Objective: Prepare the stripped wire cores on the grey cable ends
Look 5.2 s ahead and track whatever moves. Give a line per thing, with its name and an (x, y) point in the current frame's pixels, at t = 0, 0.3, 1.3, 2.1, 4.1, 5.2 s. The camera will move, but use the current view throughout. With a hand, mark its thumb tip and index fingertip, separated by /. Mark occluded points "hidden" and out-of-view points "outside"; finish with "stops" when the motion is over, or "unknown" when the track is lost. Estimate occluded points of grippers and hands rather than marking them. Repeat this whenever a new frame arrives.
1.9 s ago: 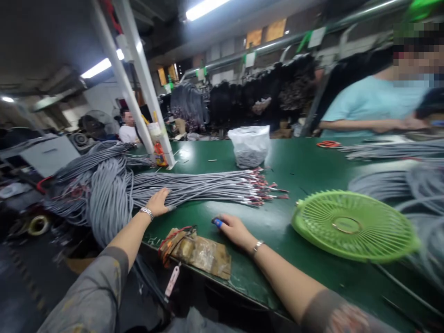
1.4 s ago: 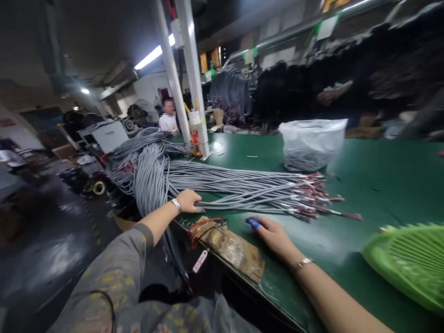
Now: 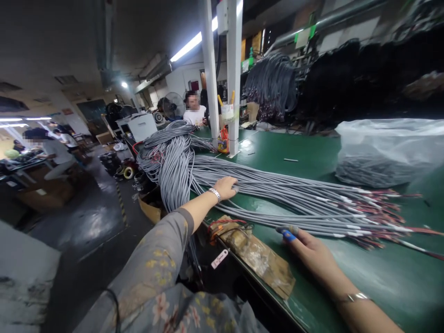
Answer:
small bunch of grey cables: (246, 216) (246, 216) (237, 209) (291, 217) (174, 262) (139, 261)
left hand: (237, 189)/(238, 186) (216, 184)/(217, 179) (224, 192)/(221, 193) (273, 223)/(277, 215) (190, 272)/(198, 287) (151, 263)/(158, 275)
right hand: (282, 233)/(276, 234) (282, 233)/(277, 234) (282, 229)/(279, 234) (289, 224)/(287, 232) unknown

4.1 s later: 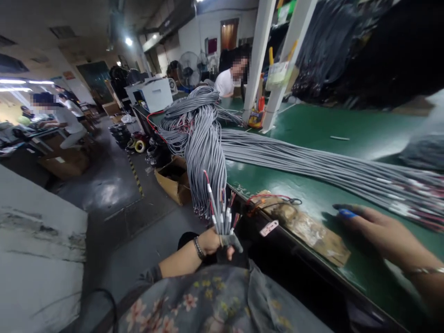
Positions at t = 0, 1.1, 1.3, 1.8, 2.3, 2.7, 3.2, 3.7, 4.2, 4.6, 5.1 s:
small bunch of grey cables: (223, 229) (187, 226) (173, 214) (231, 235) (235, 239) (233, 237) (229, 230) (226, 228) (228, 230) (227, 231) (230, 232)
left hand: (236, 239)/(238, 252) (195, 228)/(198, 239) (192, 226)/(187, 227) (252, 243)/(251, 250) (261, 260)/(250, 264) (257, 255)/(247, 259) (253, 240)/(246, 252) (246, 233)/(244, 244) (251, 239)/(244, 250) (250, 242)/(243, 251) (254, 245)/(244, 254)

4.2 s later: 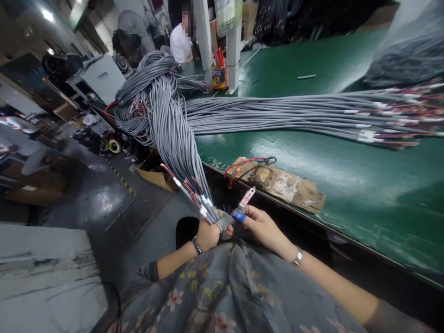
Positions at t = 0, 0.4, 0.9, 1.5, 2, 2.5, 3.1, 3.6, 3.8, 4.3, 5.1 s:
small bunch of grey cables: (210, 213) (209, 213) (212, 214) (207, 212) (206, 210) (209, 210) (208, 205) (221, 198) (222, 198) (222, 203) (219, 201)
left hand: (233, 214)/(230, 225) (233, 217)/(229, 227) (236, 219)/(230, 229) (228, 215)/(227, 223) (228, 213)/(226, 222) (231, 214)/(228, 223) (232, 215)/(228, 220) (243, 213)/(237, 218) (245, 214)/(239, 219) (247, 220)/(237, 224) (243, 211)/(235, 216)
right hand: (233, 213)/(237, 217) (239, 205)/(241, 212) (232, 214)/(236, 217) (231, 217)/(236, 221) (236, 213)/(235, 216) (229, 211)/(232, 214) (259, 197)/(250, 206) (258, 189)/(245, 204) (255, 186)/(242, 199) (258, 189)/(243, 200) (257, 189)/(238, 198)

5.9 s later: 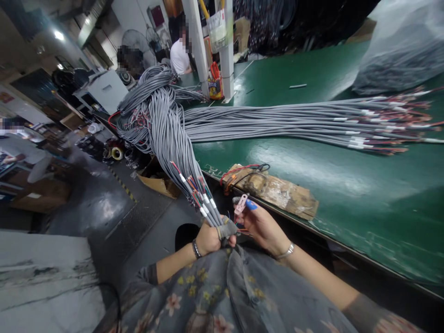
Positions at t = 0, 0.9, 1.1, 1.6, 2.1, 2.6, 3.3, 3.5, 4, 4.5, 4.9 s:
small bunch of grey cables: (211, 214) (212, 213) (209, 216) (209, 212) (208, 216) (208, 211) (208, 212) (208, 212) (209, 214) (207, 219) (219, 223)
left hand: (234, 224)/(231, 230) (235, 222)/(232, 228) (232, 223)/(230, 229) (232, 217)/(230, 223) (232, 222)/(229, 228) (233, 215)/(230, 221) (233, 214)/(229, 220) (232, 215)/(230, 221) (233, 219)/(230, 226) (234, 223)/(229, 231) (246, 239)/(237, 240)
right hand: (247, 199)/(238, 204) (254, 196)/(237, 204) (252, 197)/(238, 205) (247, 199)/(240, 206) (253, 196)/(239, 204) (246, 201)/(240, 209) (247, 201)/(244, 210) (250, 199)/(241, 208) (253, 198)/(239, 202) (245, 216)/(240, 222) (230, 225)/(233, 230)

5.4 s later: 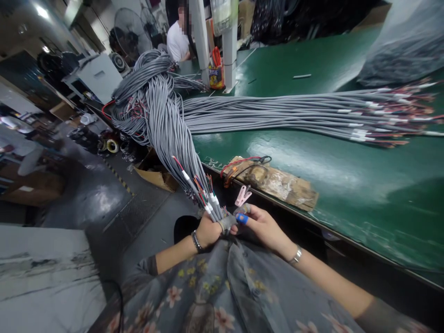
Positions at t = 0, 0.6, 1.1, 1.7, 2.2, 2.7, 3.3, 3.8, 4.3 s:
small bunch of grey cables: (214, 209) (204, 209) (201, 209) (201, 207) (214, 203) (213, 204) (210, 204) stops
left hand: (239, 218)/(233, 226) (226, 213)/(226, 217) (223, 209)/(221, 209) (223, 209)/(221, 213) (238, 211)/(233, 216) (237, 214)/(232, 220) (235, 209)/(231, 214) stops
right hand: (236, 217)/(237, 218) (225, 210)/(229, 215) (228, 214)/(230, 216) (242, 201)/(237, 208) (251, 189)/(238, 200) (255, 186)/(240, 197) (254, 188)/(239, 201) (248, 189)/(232, 195) (247, 187)/(236, 195)

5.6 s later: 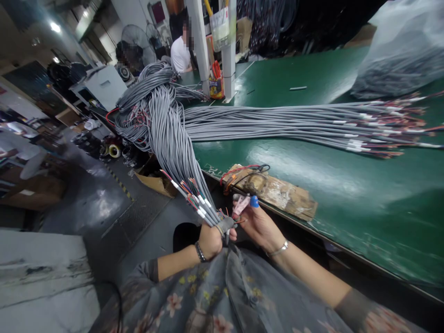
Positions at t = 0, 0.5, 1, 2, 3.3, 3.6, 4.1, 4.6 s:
left hand: (235, 217)/(230, 223) (240, 228)/(233, 234) (240, 227)/(235, 232) (232, 221)/(230, 231) (228, 220)/(230, 228) (238, 230)/(234, 235) (234, 225)/(232, 232) (230, 221)/(229, 231)
right hand: (249, 194)/(238, 201) (239, 219)/(241, 226) (245, 218)/(242, 223) (236, 225)/(237, 225) (231, 223)/(234, 224) (229, 213)/(235, 222) (227, 221)/(231, 223) (232, 219)/(236, 225)

